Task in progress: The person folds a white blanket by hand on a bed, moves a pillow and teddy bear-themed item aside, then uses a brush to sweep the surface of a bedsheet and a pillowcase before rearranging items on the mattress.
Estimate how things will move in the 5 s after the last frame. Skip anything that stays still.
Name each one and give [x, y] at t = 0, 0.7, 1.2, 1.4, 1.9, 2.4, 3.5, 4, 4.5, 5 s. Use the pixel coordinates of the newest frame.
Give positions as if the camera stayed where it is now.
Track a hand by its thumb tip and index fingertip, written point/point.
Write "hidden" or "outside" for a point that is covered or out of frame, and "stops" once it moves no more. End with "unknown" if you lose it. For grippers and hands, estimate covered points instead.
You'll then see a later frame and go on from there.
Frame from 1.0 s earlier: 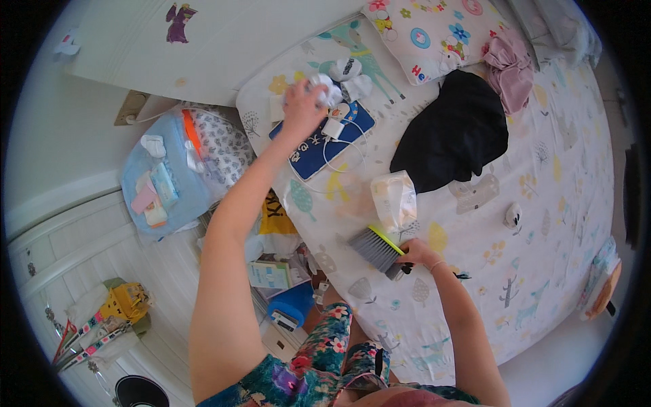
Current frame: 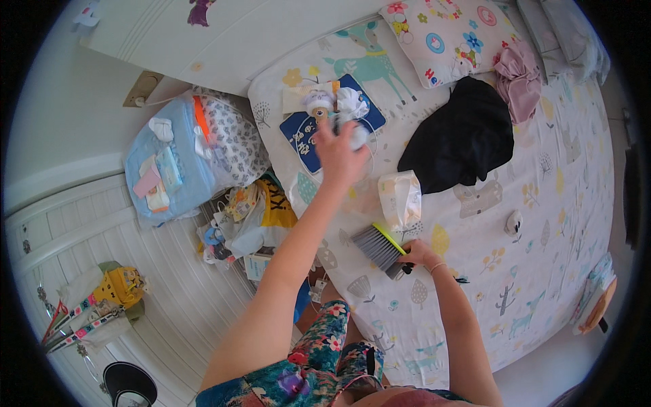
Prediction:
green hand brush with grey bristles: [384, 247] [384, 246] [381, 246] [384, 246] [383, 244] [384, 247] [378, 244] [379, 238] [375, 238] [379, 241]
dark blue book: [332, 124] [332, 124] [332, 124] [332, 124] [333, 122] [319, 92] [305, 83] stops
cream notebook: [301, 97] [309, 94] [309, 112] [307, 116] [308, 115] [296, 82] [284, 67] stops
rolled white socks: [351, 102] [351, 102] [351, 102] [351, 102] [354, 100] [342, 73] [339, 49] [339, 49] [339, 49] hidden
rolled white socks with dark print: [340, 122] [313, 143] [313, 143] [313, 143] [319, 143] [299, 108] [287, 89] stops
rolled white and grey socks: [357, 135] [330, 157] [330, 157] [330, 157] [371, 141] [380, 125] [383, 115] [332, 41] [319, 42] [319, 42]
small white bundle with black marks: [515, 223] [515, 223] [515, 223] [515, 223] [515, 223] [515, 223] [515, 223] [515, 223] [508, 208] [365, 42]
white charger with cable: [345, 126] [345, 126] [345, 126] [345, 126] [349, 124] [331, 95] [328, 76] stops
small round white and tan toy: [319, 105] [319, 105] [327, 115] [330, 116] [331, 111] [315, 79] [313, 65] stops
left hand: [363, 144]/[356, 123] [303, 90]/[299, 76] [296, 110]/[302, 101] [280, 144]/[278, 138] [341, 148]/[351, 144] [320, 113]/[330, 108] [386, 129]/[379, 100] [371, 58]/[361, 35] [504, 213]/[510, 211] [373, 69]/[373, 44]
right hand: [399, 259]/[403, 256] [399, 258]/[403, 254] [398, 258]/[403, 256] [400, 258]/[405, 256] [400, 258]/[404, 255] [401, 258]/[405, 256] [396, 258]/[399, 255] [396, 250]/[397, 247] [395, 249]/[396, 244] [396, 254]/[401, 253]

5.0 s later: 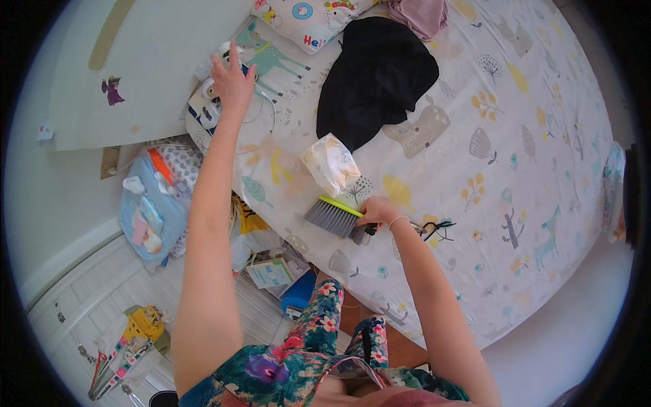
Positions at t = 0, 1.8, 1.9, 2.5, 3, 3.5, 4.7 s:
green hand brush with grey bristles: [338, 216] [496, 144] [428, 127] [381, 164] [412, 181] [423, 128] [336, 214]
black garment: [374, 79] [273, 188] [260, 233] [314, 251] [369, 248] [382, 278] [284, 130]
small white bundle with black marks: [228, 53] [262, 59] [262, 59] hidden hidden hidden hidden
left hand: [253, 67]/[239, 49] [240, 201]/[238, 186] [227, 245]/[228, 234] [298, 275]/[296, 262] [340, 180]/[329, 177] [401, 271]/[399, 272] [300, 172]/[295, 170]
right hand: [359, 224]/[367, 222] [485, 161]/[502, 154] [428, 163]/[436, 148] [379, 198]/[388, 186] [409, 208]/[422, 195] [412, 154]/[428, 139] [331, 248]/[343, 229]

